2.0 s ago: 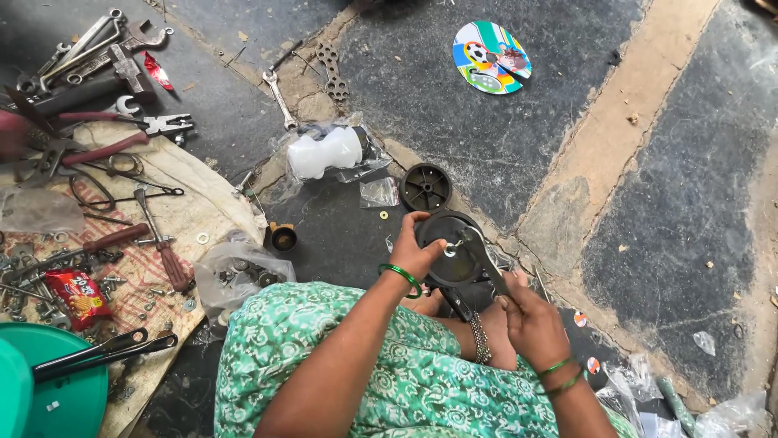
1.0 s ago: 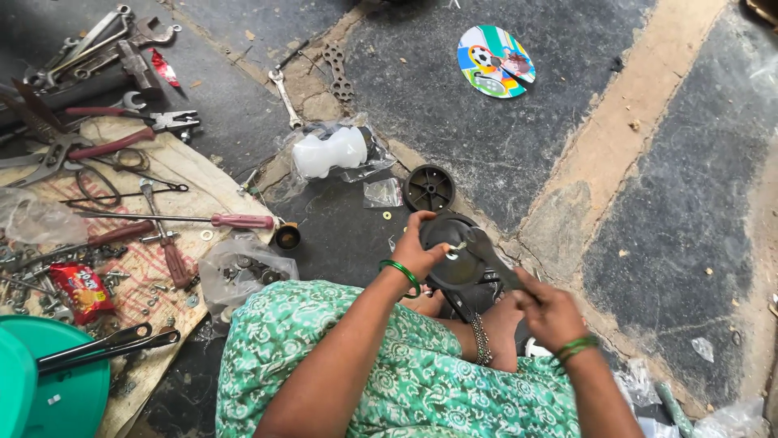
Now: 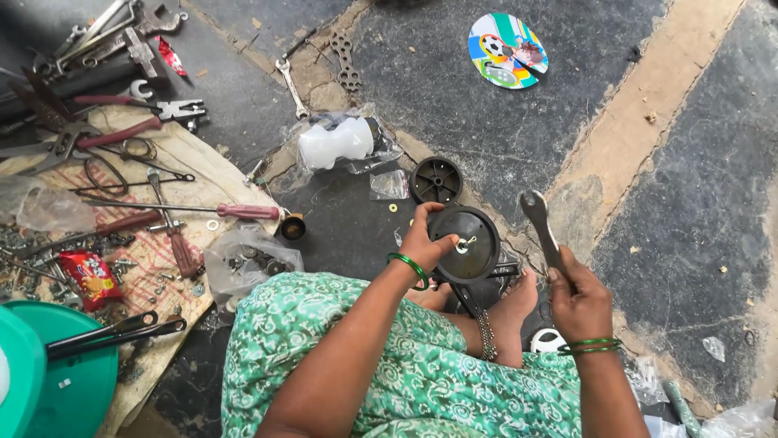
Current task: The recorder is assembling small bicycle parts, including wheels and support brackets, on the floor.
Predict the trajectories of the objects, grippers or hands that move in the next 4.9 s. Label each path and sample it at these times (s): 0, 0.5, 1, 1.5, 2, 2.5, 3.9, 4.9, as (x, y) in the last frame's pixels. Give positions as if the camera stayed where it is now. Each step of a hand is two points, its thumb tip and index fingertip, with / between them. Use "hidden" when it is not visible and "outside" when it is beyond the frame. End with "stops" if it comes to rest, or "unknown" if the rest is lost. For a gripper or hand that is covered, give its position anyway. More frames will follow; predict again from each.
black plastic training wheel: (462, 245) (459, 241) (457, 236) (459, 234) (459, 241) (454, 243) (449, 247) (461, 277)
black metal support bracket: (464, 299) (472, 292) (480, 284) (482, 284) (471, 292) (460, 300) (442, 292) hidden
large steel spanner: (547, 238) (506, 255) (494, 249) (533, 230) (510, 255) (556, 283) (547, 263) (574, 303)
small metal cotter pin: (469, 241) (469, 241) (469, 241) (469, 241) (469, 241) (469, 241) (469, 241) (485, 276)
left hand: (457, 242)/(442, 209) (452, 232)/(436, 204) (446, 223)/(437, 203) (448, 225)/(439, 204) (447, 227)/(440, 205) (444, 224)/(432, 209) (441, 231)/(428, 221) (463, 252)/(456, 242)
right hand: (537, 287)/(535, 262) (523, 287)/(524, 261) (517, 281)/(516, 257) (530, 276)/(529, 251) (526, 284)/(524, 260) (554, 301)/(562, 279) (543, 297)/(551, 282) (480, 280)/(477, 266)

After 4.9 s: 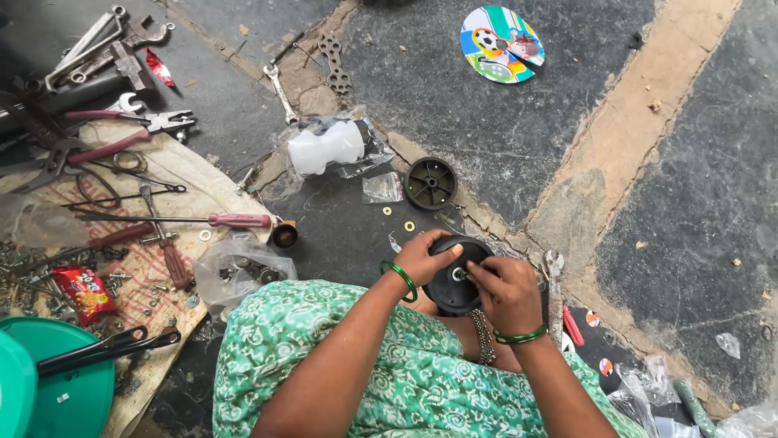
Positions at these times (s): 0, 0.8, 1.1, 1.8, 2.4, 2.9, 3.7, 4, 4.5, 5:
black plastic training wheel: (458, 275) (459, 287) (461, 293) (462, 291) (452, 247) (461, 239) (465, 276) (471, 276) (466, 287) (467, 286)
black metal support bracket: hidden hidden hidden hidden (483, 288) (481, 304) (479, 331) (481, 333) (483, 343) (483, 343)
small metal cotter pin: (468, 275) (467, 285) (471, 292) (471, 289) (467, 238) (467, 238) (475, 273) (482, 273) (477, 282) (477, 282)
left hand: (460, 250)/(453, 240) (462, 268)/(456, 255) (465, 271)/(459, 259) (465, 268)/(458, 258) (440, 226)/(440, 220) (440, 219)/(443, 217) (461, 249)/(459, 240) (468, 256)/(462, 240) (464, 266)/(464, 251) (465, 265)/(463, 252)
right hand: (477, 277)/(473, 263) (475, 281)/(478, 273) (476, 288)/(478, 280) (484, 285)/(476, 281) (472, 290)/(491, 256) (448, 273)/(449, 267) (481, 273)/(481, 262) (487, 272)/(491, 269) (485, 277)/(483, 271) (489, 284)/(484, 277)

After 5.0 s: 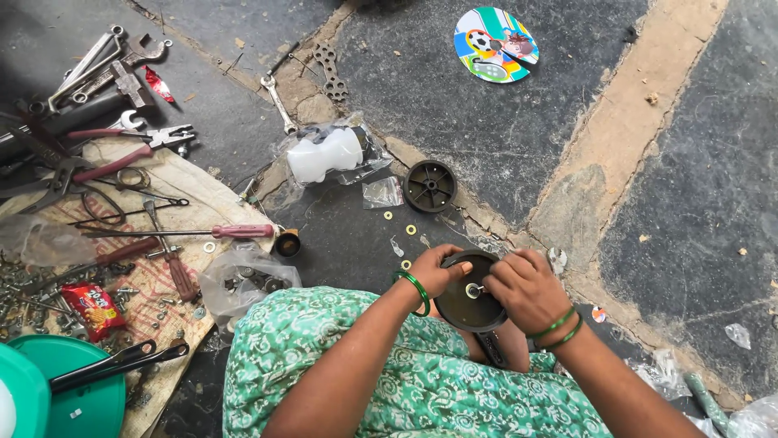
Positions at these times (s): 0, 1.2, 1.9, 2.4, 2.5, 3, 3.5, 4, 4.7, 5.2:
black plastic training wheel: (473, 291) (472, 278) (465, 251) (494, 251) (493, 248) (494, 255) (501, 254) (506, 253) (509, 253) (486, 243)
black metal support bracket: (492, 348) hidden hidden (459, 253) (461, 253) (458, 252) (445, 248) (468, 262) (468, 255) (471, 269)
small metal cotter pin: (483, 288) (530, 260) hidden hidden hidden hidden hidden hidden hidden hidden
left hand: (471, 270)/(468, 257) (463, 256)/(459, 249) (460, 242)/(449, 230) (464, 265)/(474, 233) (470, 270)/(476, 235) (468, 266)/(466, 231) (457, 257)/(448, 237) (475, 274)/(473, 226) (480, 270)/(475, 219) (465, 261)/(475, 252)
right hand: (495, 288)/(489, 282) (545, 257)/(546, 252) (437, 291)/(490, 235) (490, 270)/(505, 246) (497, 270)/(499, 254) (516, 264)/(508, 258) (533, 257)/(524, 258) (540, 259)/(520, 250) (539, 264)/(513, 250) (455, 278)/(499, 235)

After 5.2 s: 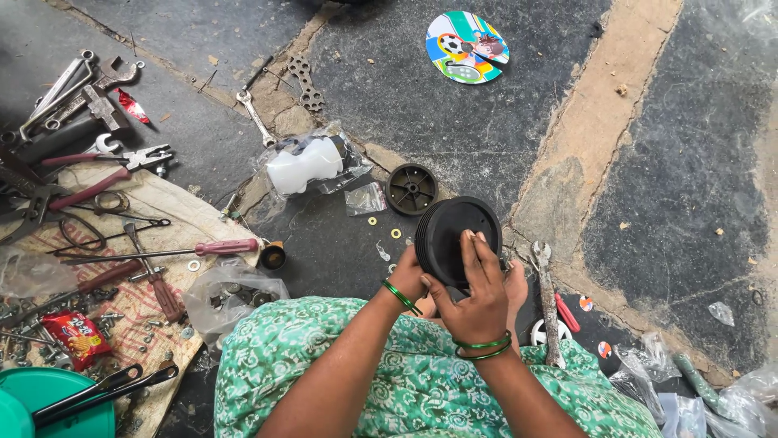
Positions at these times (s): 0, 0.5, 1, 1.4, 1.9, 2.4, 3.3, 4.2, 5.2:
black plastic training wheel: (459, 242) (461, 243) (456, 241) (464, 265) (467, 275) (472, 276) (469, 267) (429, 271) (429, 209)
black metal support bracket: (446, 270) (450, 285) (454, 301) (464, 322) (474, 336) (470, 334) hidden hidden hidden
red-handled screwdriver: (566, 313) (566, 313) (566, 313) (566, 313) (566, 313) (566, 313) (566, 313) (566, 313) (320, 221)
small metal cotter pin: hidden hidden hidden hidden (477, 275) (479, 274) (465, 269) (432, 271) (432, 271)
left hand: (442, 261)/(452, 251) (436, 253)/(453, 247) (445, 250)/(444, 220) (442, 254)/(458, 237) (442, 263)/(466, 245) (447, 261)/(466, 243) (451, 271)/(455, 236) (429, 265)/(422, 236) (405, 211)/(387, 205)
right hand: (427, 280)/(467, 233) (450, 288)/(475, 235) (487, 268)/(497, 236) (510, 263)/(507, 254) (501, 287)/(486, 270) (499, 287)/(484, 272) (482, 271)/(495, 241) (569, 297)/(580, 288) (335, 210)/(335, 219)

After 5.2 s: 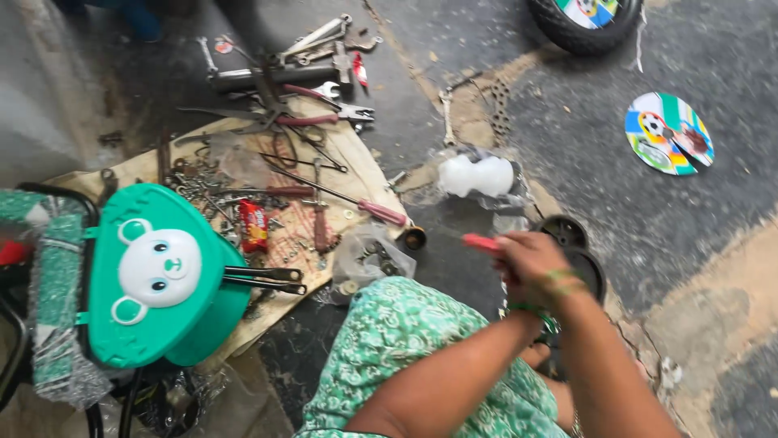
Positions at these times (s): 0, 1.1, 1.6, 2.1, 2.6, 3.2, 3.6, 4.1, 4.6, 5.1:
black plastic training wheel: (583, 277) (504, 276) (472, 284) (529, 318) (532, 309) (551, 355) (584, 415) outside (582, 433) (621, 261)
black metal support bracket: hidden (543, 320) (517, 326) hidden hidden hidden (628, 368) (587, 345) (589, 334) (555, 189)
green-handled screwdriver: hidden hidden hidden outside (382, 174) (349, 168) stops
left hand: (556, 269)/(536, 254) (494, 273)/(496, 269) (456, 283)/(458, 275) (520, 308)/(503, 285) (492, 284)/(479, 266) (540, 344)/(528, 324) (576, 416)/(567, 376) outside/(565, 420) (568, 429)/(570, 392) (609, 272)/(596, 256)
right hand: (503, 240)/(495, 247) outside outside outside (392, 173)/(394, 157) (586, 401)/(613, 379) (610, 420)/(612, 389) outside/(598, 400) (598, 428)/(601, 389) (433, 315)/(431, 269)

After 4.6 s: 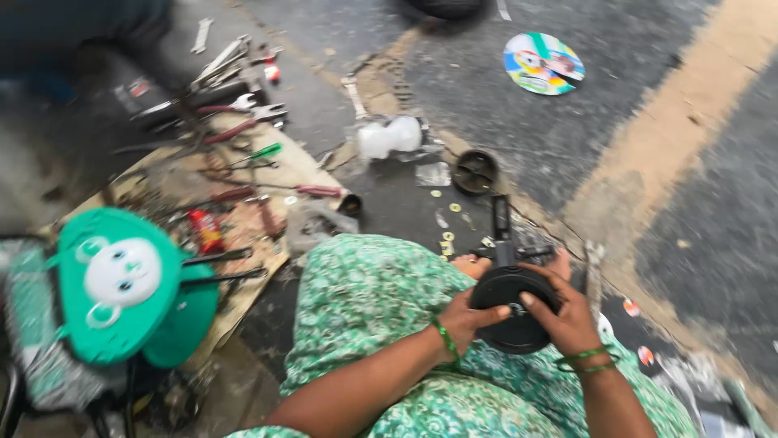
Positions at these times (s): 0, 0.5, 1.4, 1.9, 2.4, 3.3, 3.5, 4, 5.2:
black plastic training wheel: (515, 309) (518, 166) (515, 158) (466, 145) (484, 191) (487, 218) (488, 222) (509, 251) (522, 259)
black metal support bracket: (502, 229) (454, 123) (457, 134) (407, 126) (431, 146) (441, 174) (450, 170) (490, 187) (514, 192)
red-handled pliers: (246, 117) (246, 117) (275, 125) (250, 111) (492, 289) (493, 317) (554, 337) (566, 337) (557, 325)
left hand: (504, 309)/(504, 284) (509, 177)/(502, 171) (453, 155)/(441, 158) (462, 150)/(450, 145) (477, 198)/(476, 189) (482, 217)/(478, 216) (480, 222)/(479, 219) (502, 252)/(501, 238) (516, 270)/(504, 241)
right hand: (523, 297)/(522, 269) (358, 236)/(349, 201) (276, 164)/(267, 152) (290, 128)/(287, 136) (549, 340)/(539, 324) (487, 347)/(486, 345) (539, 365)/(535, 350) (573, 396)/(554, 364) (563, 353)/(546, 335)

